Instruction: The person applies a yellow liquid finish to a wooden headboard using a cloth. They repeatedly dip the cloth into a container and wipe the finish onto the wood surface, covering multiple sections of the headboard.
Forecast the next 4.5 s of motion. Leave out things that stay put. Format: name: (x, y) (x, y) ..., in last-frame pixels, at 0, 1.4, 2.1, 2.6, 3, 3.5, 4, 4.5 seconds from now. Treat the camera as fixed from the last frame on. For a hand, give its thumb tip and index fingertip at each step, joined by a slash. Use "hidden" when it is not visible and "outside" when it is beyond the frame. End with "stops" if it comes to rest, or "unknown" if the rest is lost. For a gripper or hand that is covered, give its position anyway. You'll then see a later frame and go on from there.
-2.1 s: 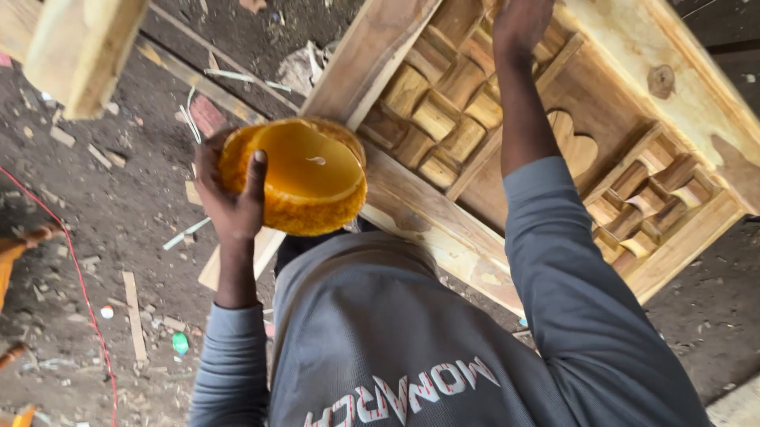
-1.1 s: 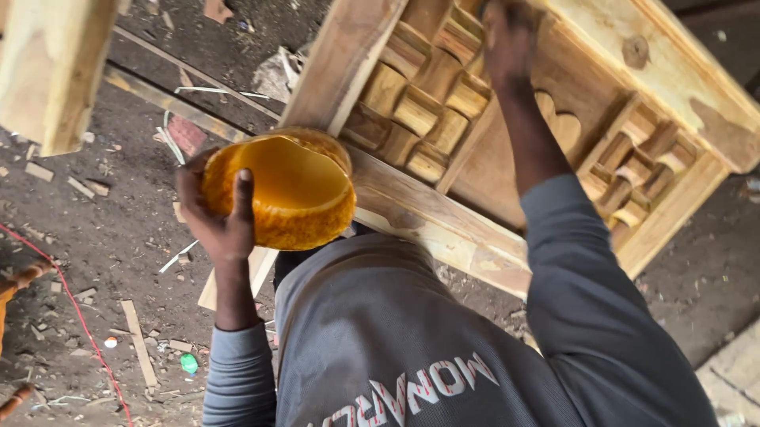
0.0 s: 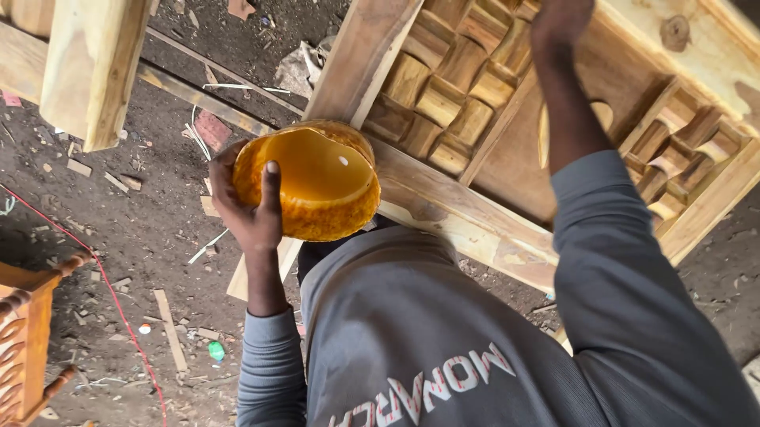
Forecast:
small dark cloth: hidden (424, 125) (418, 135) (425, 122) (413, 128) (376, 143) (379, 134) (376, 139)
right hand: outside (424, 139)/(423, 110) (432, 146)/(410, 128) (430, 131)/(419, 111) (421, 125)/(419, 112) (373, 149)/(378, 118) (386, 146)/(383, 106) (380, 153)/(364, 124)

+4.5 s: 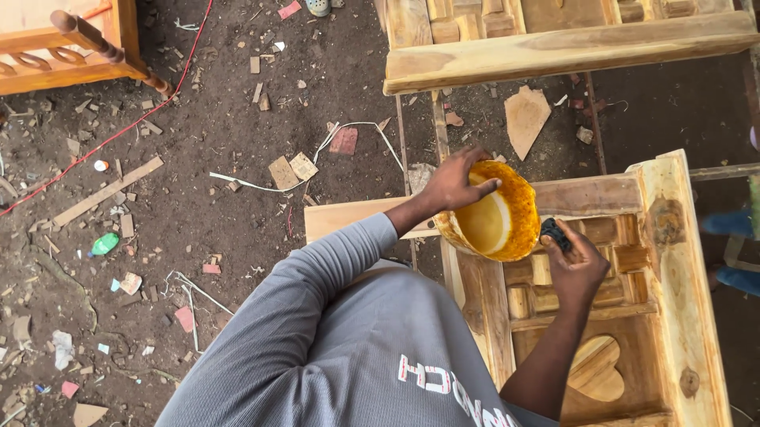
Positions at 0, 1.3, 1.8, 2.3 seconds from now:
yellow plastic container: (490, 211) (500, 223) stops
small dark cloth: (555, 234) (486, 198) stops
left hand: (498, 184)/(485, 156) (488, 176)/(486, 180) stops
right hand: (545, 242)/(559, 221) (483, 198)/(486, 193) (486, 191)/(488, 191) (491, 203)/(490, 193)

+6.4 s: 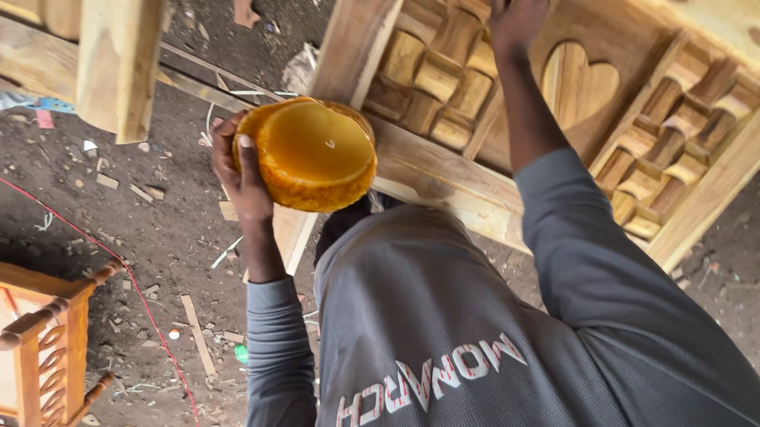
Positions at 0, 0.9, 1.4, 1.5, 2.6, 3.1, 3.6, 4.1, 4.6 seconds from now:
small dark cloth: hidden outside hidden hidden hidden outside outside (411, 33) (410, 23)
left hand: (243, 135)/(246, 116) (249, 128)/(246, 110) (249, 136)/(245, 118) (246, 135)/(242, 114) (250, 136)/(240, 115) (250, 133)/(241, 114) (255, 129)/(248, 112) (254, 143)/(244, 128) (250, 146)/(243, 136)
right hand: outside (471, 7)/outside unknown

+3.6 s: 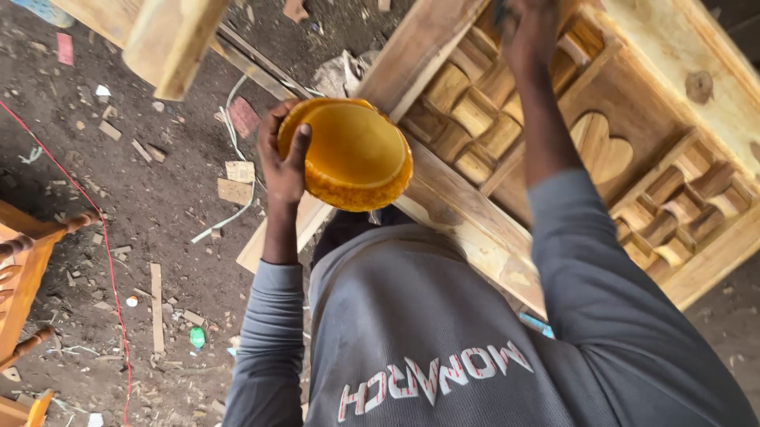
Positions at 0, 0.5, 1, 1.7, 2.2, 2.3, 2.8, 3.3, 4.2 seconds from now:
yellow plastic container: (347, 154) (341, 168) (336, 168) (334, 169) (331, 176) (333, 177) (335, 171) stops
small dark cloth: (503, 14) (460, 66) (458, 57) (461, 73) (460, 69) hidden hidden hidden (474, 99)
left hand: (305, 125)/(301, 108) (298, 137)/(291, 122) (293, 140)/(287, 129) (291, 143)/(287, 128) (289, 149)/(288, 137) (290, 149)/(288, 137) (293, 145)/(290, 131) stops
right hand: (509, 16)/outside (459, 80)/(458, 53) (462, 66)/(463, 46) (485, 65)/(449, 59) (473, 80)/(454, 61) (470, 75)/(454, 57) (465, 72)/(463, 53) (453, 82)/(446, 71) (482, 104)/(470, 86)

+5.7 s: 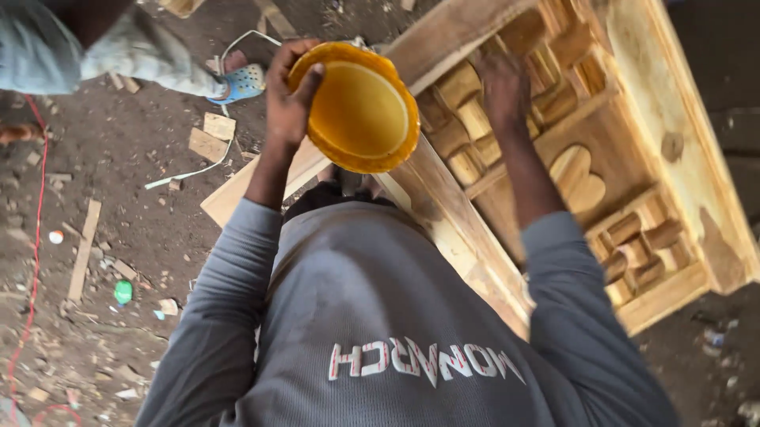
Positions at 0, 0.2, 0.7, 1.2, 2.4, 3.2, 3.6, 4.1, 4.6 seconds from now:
yellow plastic container: (353, 107) (350, 105) (350, 108) (347, 107) (348, 111) (347, 111) (347, 114) (332, 100) (332, 104)
small dark cloth: hidden hidden (474, 67) (481, 62) (476, 70) (475, 81) (475, 87) (472, 81) (455, 108)
left hand: (319, 69)/(316, 52) (317, 64)/(316, 47) (317, 68)/(317, 54) (315, 67)/(313, 50) (318, 71)/(316, 52) (319, 71)/(318, 56) (318, 71)/(315, 55) (301, 57)/(298, 39) (300, 58)/(296, 40)
right hand: (490, 72)/(485, 57) (487, 89)/(474, 77) (469, 73)/(474, 53) (475, 61)/(482, 45) (489, 70)/(472, 56) (483, 74)/(468, 61) (479, 87)/(476, 74) (474, 89)/(473, 69) (450, 126)/(455, 86)

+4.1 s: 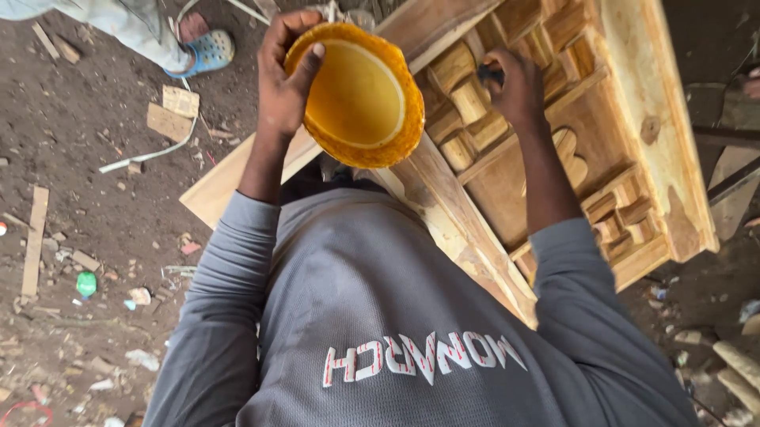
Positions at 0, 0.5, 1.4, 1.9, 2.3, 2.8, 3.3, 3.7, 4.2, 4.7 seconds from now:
yellow plastic container: (355, 96) (349, 99) (351, 101) (342, 113) (343, 99) (349, 87) (365, 68) (359, 52) (365, 52) (368, 61)
small dark cloth: (489, 75) (470, 103) (443, 141) (429, 148) (417, 144) (414, 133) (438, 122) (443, 97) (443, 92) (351, 64)
left hand: (323, 47)/(319, 27) (316, 47)/(311, 26) (317, 47)/(317, 39) (312, 61)/(305, 47) (313, 46)/(307, 36) (315, 26)/(309, 16) (327, 19)/outside outside outside (341, 3)/outside
right hand: (491, 84)/(492, 62) (463, 122)/(471, 79) (437, 157)/(444, 133) (414, 149)/(433, 128) (401, 152)/(428, 119) (414, 139)/(420, 111) (427, 122)/(445, 97) (451, 115)/(454, 84) (434, 100)/(453, 70) (358, 83)/(346, 50)

